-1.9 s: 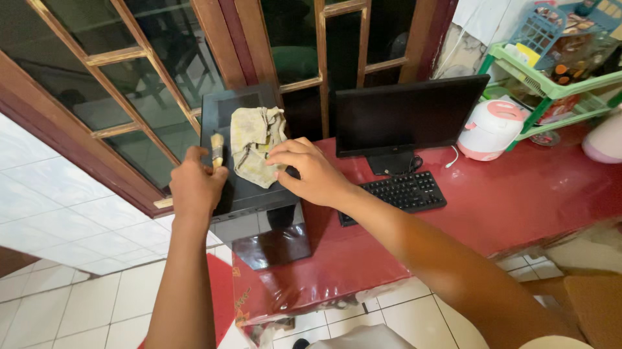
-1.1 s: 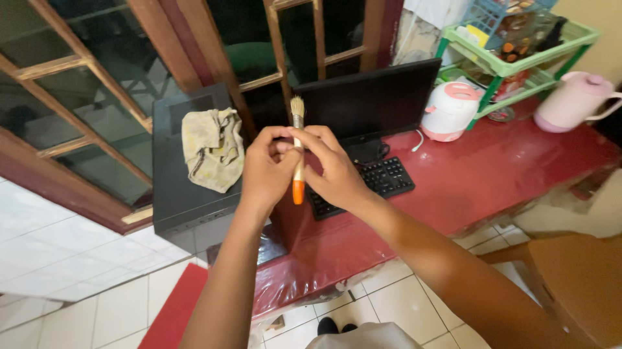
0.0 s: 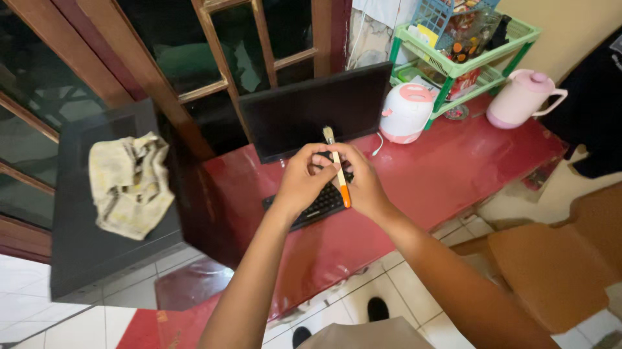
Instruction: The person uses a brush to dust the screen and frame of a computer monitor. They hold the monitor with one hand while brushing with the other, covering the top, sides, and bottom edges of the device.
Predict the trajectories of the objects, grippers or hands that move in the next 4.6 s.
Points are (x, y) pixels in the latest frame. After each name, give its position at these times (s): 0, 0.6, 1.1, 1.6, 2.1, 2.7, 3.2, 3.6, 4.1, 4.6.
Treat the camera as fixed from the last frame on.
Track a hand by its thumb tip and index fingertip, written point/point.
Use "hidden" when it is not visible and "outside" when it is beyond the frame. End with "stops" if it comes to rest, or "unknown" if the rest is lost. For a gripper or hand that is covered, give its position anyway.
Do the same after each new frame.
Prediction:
wooden paintbrush with orange tip: (338, 167) (421, 128) (419, 114) (412, 99) (406, 82) (413, 66) (405, 76) (413, 71) (407, 77) (409, 70)
left hand: (338, 167)/(333, 150) (382, 143)/(375, 135) (364, 129)/(357, 123) (329, 108)/(323, 98) (319, 89)/(310, 73) (313, 91)/(305, 81) (318, 98)/(307, 76) (318, 102)/(308, 76) (319, 103)/(308, 76) (321, 108)/(309, 76)
right hand: (330, 176)/(331, 148) (417, 121)/(404, 116) (415, 111)/(407, 105) (404, 95)/(400, 90) (398, 81)/(395, 73) (404, 65)/(403, 57) (399, 77)/(397, 67) (406, 72)/(404, 62) (399, 78)/(398, 68) (401, 68)/(400, 61)

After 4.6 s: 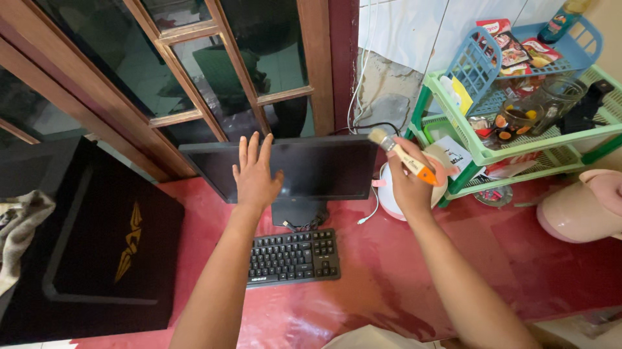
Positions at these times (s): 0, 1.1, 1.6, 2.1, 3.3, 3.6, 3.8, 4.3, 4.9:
wooden paintbrush with orange tip: (403, 157) (372, 159) (373, 157) (359, 164) (349, 160) (319, 166) (319, 165) (285, 165) (279, 164)
left hand: (279, 177)/(270, 136) (280, 178)/(268, 136) (278, 179)/(269, 137) (271, 180)/(266, 139) (222, 171)/(208, 138) (208, 170)/(189, 138) (204, 167)/(186, 140) (195, 165)/(187, 141) (190, 162)/(188, 143)
right hand: (391, 153)/(394, 142) (359, 159)/(360, 147) (361, 153)/(363, 141) (346, 161)/(351, 150) (339, 155)/(345, 145) (309, 163)/(315, 152) (309, 158)/(316, 149) (274, 162)/(281, 152) (272, 160)/(274, 148)

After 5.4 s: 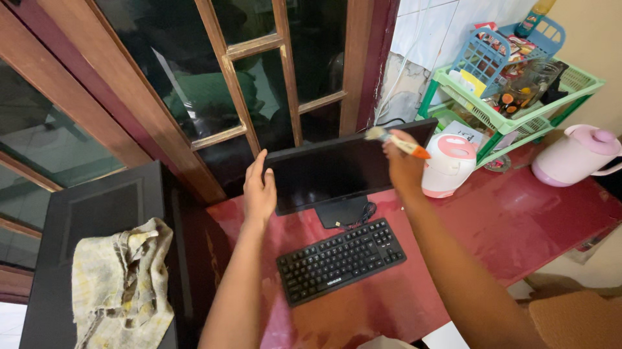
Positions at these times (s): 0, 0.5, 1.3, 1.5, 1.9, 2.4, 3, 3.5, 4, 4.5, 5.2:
wooden paintbrush with orange tip: (398, 143) (375, 137) (356, 113) (362, 107) (350, 112) (344, 112) (324, 115) (324, 118) (310, 117) (283, 131) (266, 133)
left hand: (268, 170)/(263, 149) (268, 169)/(265, 150) (270, 171)/(266, 151) (271, 171)/(267, 152) (270, 171)/(266, 152) (269, 171)/(267, 151) (270, 171)/(267, 151) (270, 171)/(266, 151) (268, 170)/(260, 150) (267, 177)/(262, 160) (268, 179)/(264, 163)
right hand: (388, 141)/(389, 132) (368, 139)/(364, 132) (349, 115)/(348, 120) (351, 113)/(356, 114) (340, 118)/(346, 119) (333, 119)/(336, 118) (316, 122)/(317, 123) (316, 126)/(324, 127) (301, 126)/(308, 127) (276, 139)/(274, 137) (260, 141)/(259, 136)

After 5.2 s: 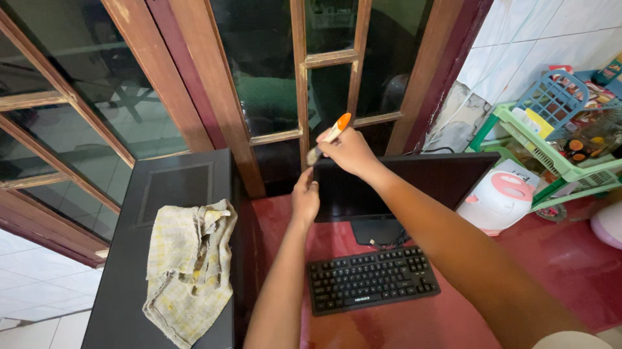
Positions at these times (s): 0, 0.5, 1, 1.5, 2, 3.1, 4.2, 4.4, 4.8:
wooden paintbrush with orange tip: (328, 139) (331, 145) (369, 143) (394, 147) (435, 149) (502, 196) (438, 197) (447, 195) (417, 197)
left hand: (314, 183)/(312, 168) (316, 182)/(313, 167) (317, 183)/(315, 167) (316, 184)/(314, 168) (318, 185)/(312, 166) (361, 168)/(362, 145) (343, 173)/(349, 156) (336, 171)/(339, 148) (324, 177)/(321, 153)
right hand: (322, 145)/(321, 141) (325, 151)/(324, 144) (360, 148)/(360, 142) (385, 150)/(384, 145) (427, 151)/(423, 145) (493, 188)/(498, 178) (433, 192)/(442, 179) (439, 190)/(449, 178) (409, 193)/(417, 179)

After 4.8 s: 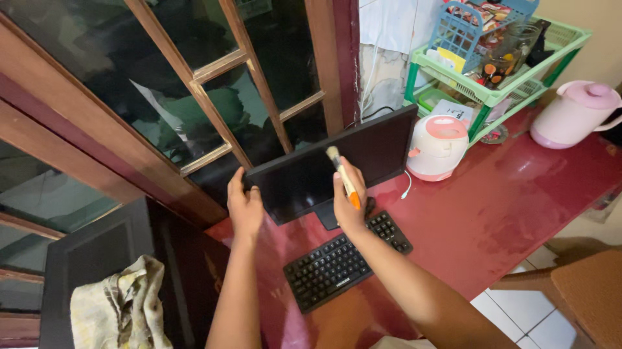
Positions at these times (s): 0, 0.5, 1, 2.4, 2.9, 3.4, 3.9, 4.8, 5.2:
wooden paintbrush with orange tip: (344, 177) (321, 190) (335, 186) (338, 187) (320, 194) (312, 197) (289, 218) (279, 223) (276, 223)
right hand: (335, 175)/(338, 160) (313, 188)/(314, 172) (328, 183)/(331, 168) (330, 184)/(334, 170) (313, 193)/(313, 180) (304, 196)/(303, 182) (298, 228)/(275, 207) (285, 230)/(263, 215) (284, 230)/(263, 216)

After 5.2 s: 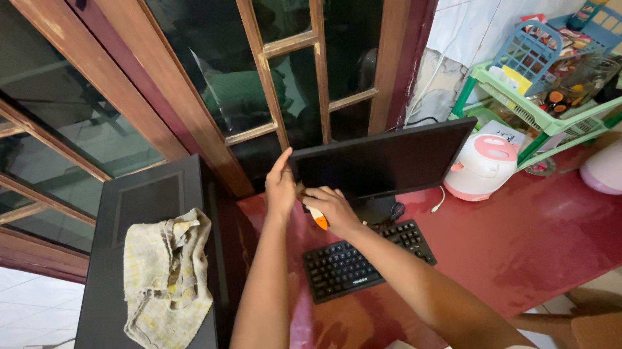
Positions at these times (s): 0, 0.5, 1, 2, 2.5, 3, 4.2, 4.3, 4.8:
wooden paintbrush with orange tip: (312, 207) (312, 205) (313, 197) (255, 136) (257, 147) (254, 157) (281, 186) (285, 192) (297, 201)
left hand: (287, 168)/(291, 150) (286, 170)/(291, 149) (285, 169)/(288, 149) (291, 184)/(289, 170) (290, 185)/(289, 171) (294, 186)/(291, 172) (291, 188)/(286, 171) stops
right hand: (317, 215)/(301, 198) (317, 213)/(302, 194) (309, 200)/(301, 184) (258, 147)/(265, 140) (261, 157)/(266, 147) (259, 166)/(263, 156) (288, 186)/(278, 181) (293, 191)/(280, 191) (303, 205)/(286, 196)

